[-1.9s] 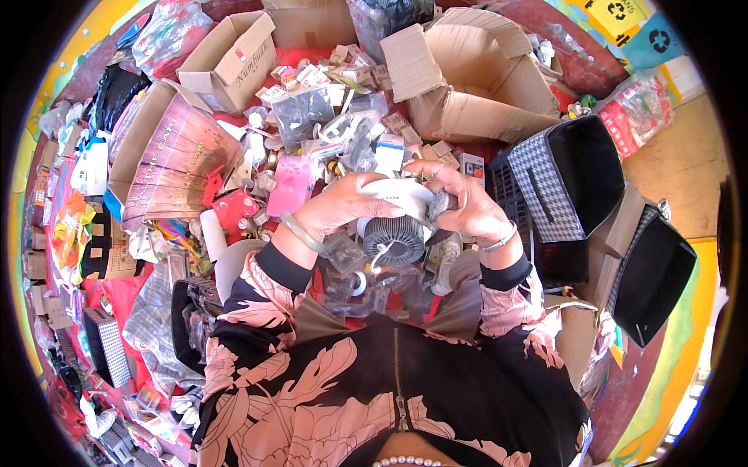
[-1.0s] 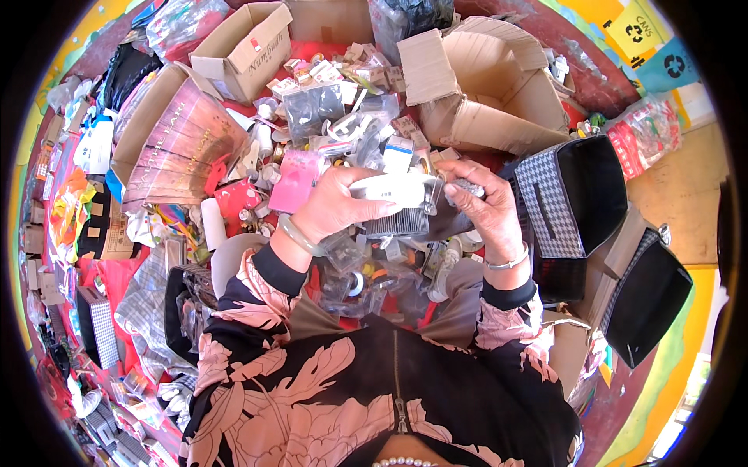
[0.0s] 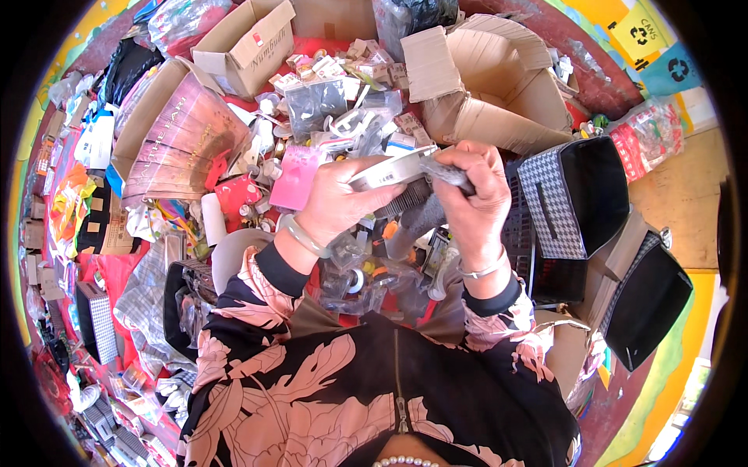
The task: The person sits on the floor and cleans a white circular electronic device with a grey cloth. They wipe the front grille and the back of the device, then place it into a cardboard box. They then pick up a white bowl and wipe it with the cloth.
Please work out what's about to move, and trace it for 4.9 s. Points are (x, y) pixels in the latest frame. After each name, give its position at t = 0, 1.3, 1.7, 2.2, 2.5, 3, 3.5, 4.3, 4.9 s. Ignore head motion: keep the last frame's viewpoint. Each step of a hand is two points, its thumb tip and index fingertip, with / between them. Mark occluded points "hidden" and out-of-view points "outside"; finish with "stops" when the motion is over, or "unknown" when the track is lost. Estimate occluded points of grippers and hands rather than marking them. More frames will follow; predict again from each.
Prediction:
white round device with dark fins: (395, 179) (380, 159) (394, 187) (402, 195) (402, 196) (401, 194) (392, 193) (390, 188) (372, 173)
grey cloth: (430, 201) (444, 215) (440, 206) (442, 221) (439, 219) (439, 224) (420, 210) (418, 210) (470, 173)
left hand: (396, 190)/(394, 164) (374, 169)/(369, 143) (388, 201)/(387, 169) (391, 213)/(397, 184) (391, 215)/(397, 186) (389, 213)/(394, 177) (387, 206)/(390, 173) (387, 202)/(389, 167) (355, 187)/(355, 152)
right hand: (438, 179)/(442, 159) (476, 170)/(471, 157) (445, 170)/(445, 158) (444, 192)/(419, 157) (448, 195)/(418, 160) (445, 193)/(418, 153) (429, 182)/(419, 153) (439, 172)/(420, 145) (490, 155)/(483, 153)

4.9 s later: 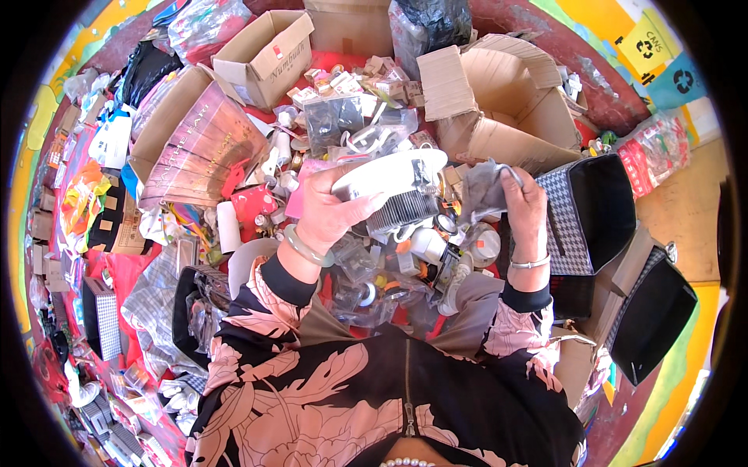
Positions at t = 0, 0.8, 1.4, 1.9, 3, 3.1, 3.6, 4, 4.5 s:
grey cloth: (484, 191) (443, 170) (459, 208) (450, 176) (474, 210) (469, 204) (451, 182) (472, 191) (449, 183)
left hand: (378, 202)/(378, 169) (381, 185)/(380, 159) (367, 176)/(367, 149) (398, 195)/(395, 172) (390, 205)/(392, 176) (380, 199)/(382, 167) (382, 192)/(386, 165) (384, 180)/(389, 157) (404, 201)/(400, 174)
right hand: (503, 174)/(496, 172) (434, 196)/(437, 166) (490, 182)/(480, 171) (442, 200)/(446, 170) (517, 184)/(511, 166) (490, 189)/(487, 175) (449, 206)/(443, 181) (494, 189)/(487, 164) (454, 204)/(451, 184)

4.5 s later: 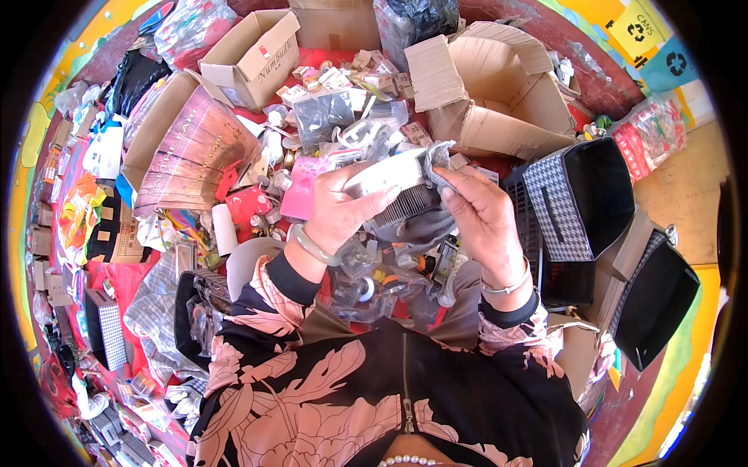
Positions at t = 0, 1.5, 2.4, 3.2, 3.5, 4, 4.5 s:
white round device with dark fins: (395, 183) (390, 179) (404, 216) (402, 234) (402, 233) (419, 186) (416, 198)
grey cloth: (437, 173) (485, 180) (414, 186) (405, 204) (404, 198) (464, 156) (467, 170)
left hand: (393, 193)/(388, 167) (366, 177)/(369, 152) (403, 204)/(403, 192) (415, 228)/(408, 211) (411, 220)/(412, 188) (392, 199)/(407, 160) (398, 204)/(412, 183)
right hand: (444, 194)/(440, 174) (529, 158)/(515, 134) (440, 190)/(431, 179) (424, 206)/(426, 202) (424, 197)/(422, 194) (474, 165)/(466, 158) (471, 181)/(461, 175)

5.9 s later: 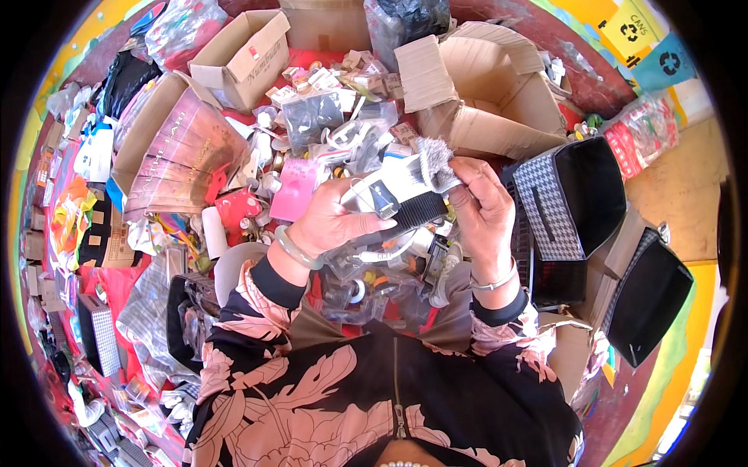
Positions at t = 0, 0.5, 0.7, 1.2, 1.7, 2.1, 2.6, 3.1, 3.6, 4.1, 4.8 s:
white round device with dark fins: (397, 195) (392, 184) (354, 149) (344, 177) (340, 141) (351, 126) (360, 114) (399, 126) (448, 126) (359, 135) (405, 149)
grey cloth: (436, 165) (440, 168) (450, 200) (530, 183) (499, 170) (494, 154) (398, 167) (444, 163) (494, 147) (417, 177) (395, 182)
left hand: (386, 224)/(388, 190) (367, 199)/(373, 166) (300, 165)/(322, 135) (289, 163)/(317, 143) (279, 156)/(312, 124) (299, 128)/(326, 107) (320, 120)/(345, 102) (355, 137)/(377, 120) (382, 143)/(381, 122) (322, 123)/(359, 108) (373, 150)/(404, 144)
right hand: (447, 188)/(448, 167) (451, 189)/(445, 169) (493, 173)/(488, 161) (579, 172)/(562, 149) (564, 170)/(543, 137) (528, 161)/(512, 131) (408, 160)/(401, 145) (450, 147)/(441, 134) (477, 153)/(474, 142) (411, 195)/(415, 170) (378, 225)/(366, 189)

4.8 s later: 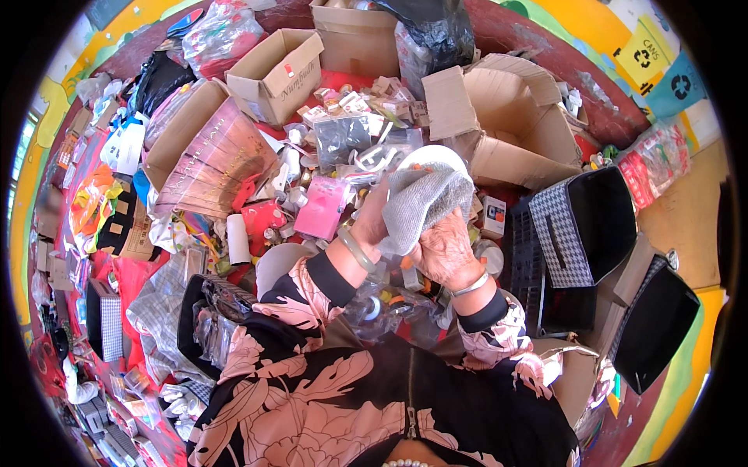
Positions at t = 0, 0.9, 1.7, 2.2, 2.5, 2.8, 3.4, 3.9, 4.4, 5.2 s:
white round device with dark fins: (431, 173) (431, 174) (400, 162) (417, 170) (424, 189) (421, 183) (420, 169) (436, 193) (432, 195) (426, 185)
grey cloth: (421, 202) (413, 208) (459, 196) (458, 199) (466, 205) (450, 211) (444, 205) (473, 208) (469, 205) (457, 199)
left hand: (403, 172)/(431, 168) (402, 176)/(421, 165) (401, 164)/(378, 124) (427, 200)/(432, 161) (432, 234)/(455, 207) (430, 212)/(441, 177) (422, 176)/(403, 139) (446, 234)/(464, 212) (440, 233)/(456, 212) (447, 233)/(434, 166)
right hand: (403, 239)/(395, 206) (393, 237)/(387, 204) (501, 182)/(477, 164) (447, 201)/(443, 191) (466, 192)/(458, 190) (456, 191)/(449, 185) (428, 206)/(429, 192) (473, 193)/(465, 185) (472, 197)/(463, 186) (447, 201)/(447, 184)

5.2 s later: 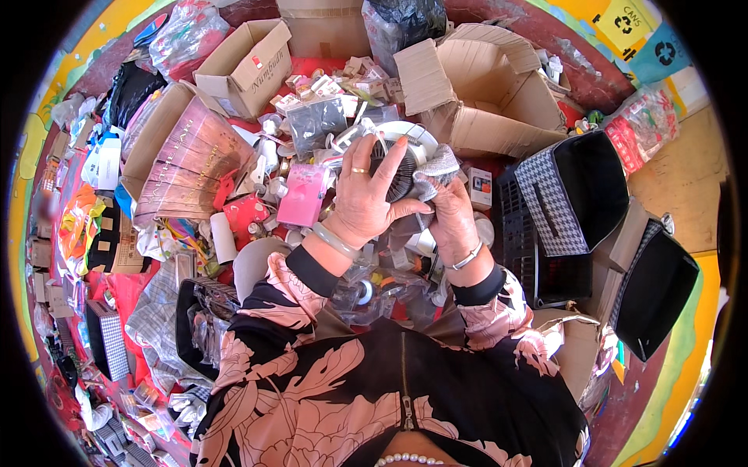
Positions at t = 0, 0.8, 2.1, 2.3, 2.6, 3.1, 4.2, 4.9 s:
white round device with dark fins: (399, 161) (398, 163) (394, 157) (398, 154) (421, 159) (410, 190) (392, 139) (415, 173)
grey cloth: (435, 173) (434, 173) (428, 189) (426, 193) (462, 190) (443, 149) (437, 160) (473, 152)
left hand: (427, 209)/(404, 140) (427, 200)/(387, 127) (355, 148)/(380, 135) (357, 144)/(382, 131) (365, 135)/(390, 129) (380, 147)/(400, 153) (348, 132)/(376, 123) (376, 154)/(392, 145)
right hand: (424, 176)/(422, 158) (422, 183)/(421, 161) (434, 167)/(427, 152) (437, 166)/(432, 151) (466, 162)/(451, 152) (451, 156)/(432, 152) (417, 166)/(428, 141) (456, 167)/(455, 141)

